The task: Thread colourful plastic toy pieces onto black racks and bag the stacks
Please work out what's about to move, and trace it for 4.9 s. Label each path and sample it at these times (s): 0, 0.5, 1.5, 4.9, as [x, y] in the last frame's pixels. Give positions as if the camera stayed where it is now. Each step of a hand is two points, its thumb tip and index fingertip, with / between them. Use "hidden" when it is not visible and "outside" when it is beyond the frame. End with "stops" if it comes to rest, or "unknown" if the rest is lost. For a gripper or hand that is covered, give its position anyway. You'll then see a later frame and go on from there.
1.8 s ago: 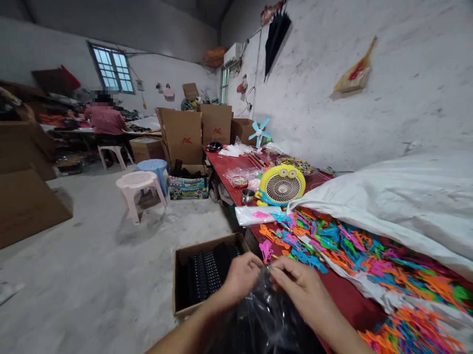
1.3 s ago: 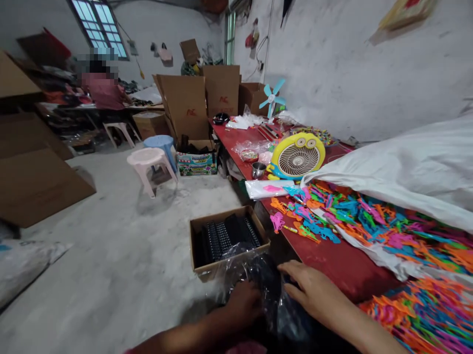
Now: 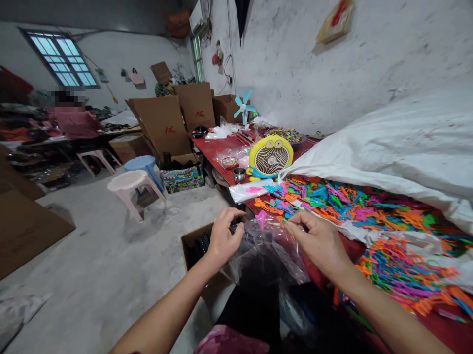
clear plastic bag: [266, 258] [271, 273] [274, 210] [415, 310]
left hand: [241, 225]/[248, 218] [247, 222]/[253, 225] [284, 255]/[269, 216] [371, 296]/[373, 304]
right hand: [287, 222]/[292, 234] [301, 213]/[308, 227] [292, 212]/[281, 184] outside

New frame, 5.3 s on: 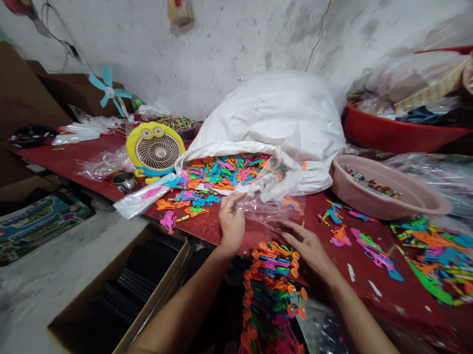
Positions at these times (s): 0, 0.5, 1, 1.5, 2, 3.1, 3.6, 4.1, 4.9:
clear plastic bag: [270, 208] [278, 195] [284, 217] [279, 202] [267, 206] [274, 219] [276, 225] [275, 229] [285, 221]
stack of colourful plastic toys: [272, 295] [272, 295] [272, 295] [272, 295] [272, 295] [272, 295] [274, 304] [272, 304] [275, 290]
left hand: [242, 208]/[247, 196] [258, 211]/[258, 191] [255, 232]/[257, 231] [251, 197]/[253, 199] [246, 205]/[239, 196] [253, 236]/[256, 228] [256, 245]/[258, 246] unknown
right hand: [282, 233]/[277, 222] [281, 211]/[279, 202] unknown

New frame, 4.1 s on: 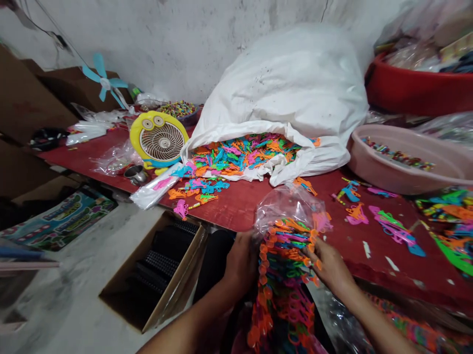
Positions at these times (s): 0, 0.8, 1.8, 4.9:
clear plastic bag: [287, 211] [297, 204] [300, 203] hidden
stack of colourful plastic toys: [285, 281] [289, 273] [289, 266] hidden
right hand: [302, 244]/[304, 249] [319, 234]/[315, 233] [320, 226]/[314, 224] unknown

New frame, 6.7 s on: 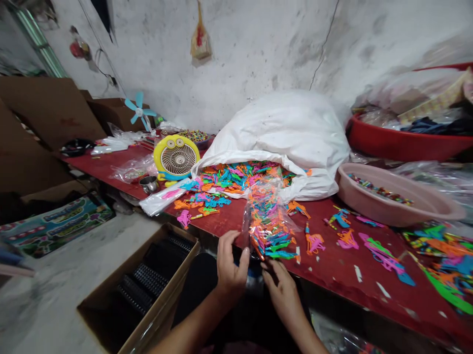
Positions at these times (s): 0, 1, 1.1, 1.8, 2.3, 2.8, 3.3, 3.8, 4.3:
clear plastic bag: [268, 224] [264, 212] [263, 213] [262, 207] [263, 202] [264, 204] [261, 213] [259, 215] [258, 217]
stack of colourful plastic toys: [269, 224] [264, 209] [263, 210] [262, 203] [263, 199] [264, 201] [260, 208] stops
left hand: [246, 249]/[242, 235] [278, 244]/[283, 228] [278, 241]/[281, 231] [270, 230]/[277, 220] [274, 231]/[273, 210] [275, 234]/[271, 215] [254, 236]/[261, 230] [235, 240]/[229, 223] [235, 256]/[241, 261]
right hand: [262, 268]/[260, 257] [274, 244]/[275, 243] [271, 246]/[274, 240] [271, 241]/[272, 236] [283, 219]/[278, 213] [285, 249]/[279, 243] [253, 256]/[245, 247] [253, 253]/[247, 244] [245, 253]/[242, 235]

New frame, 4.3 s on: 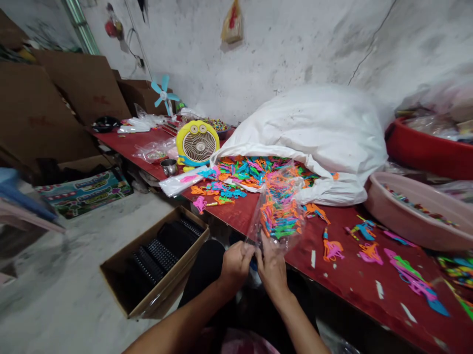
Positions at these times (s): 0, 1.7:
clear plastic bag: [277, 214] [261, 221]
stack of colourful plastic toys: [279, 208] [263, 211]
left hand: [250, 249]/[254, 255] [247, 270]/[247, 279]
right hand: [259, 248]/[258, 230] [241, 255]/[241, 240]

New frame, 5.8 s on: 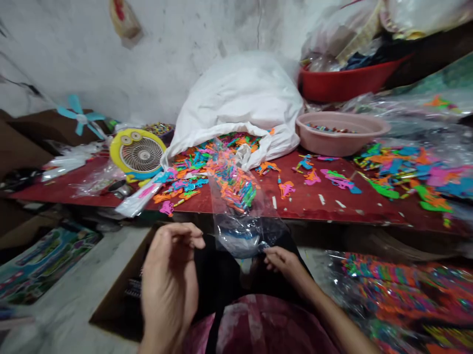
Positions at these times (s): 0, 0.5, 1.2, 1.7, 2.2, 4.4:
stack of colourful plastic toys: [234, 183] [234, 184] [234, 186] [231, 190] [231, 190] [231, 196]
right hand: [268, 254]/[263, 254] [267, 229]/[263, 231] [273, 231]/[262, 235] [229, 234]/[226, 233] unknown

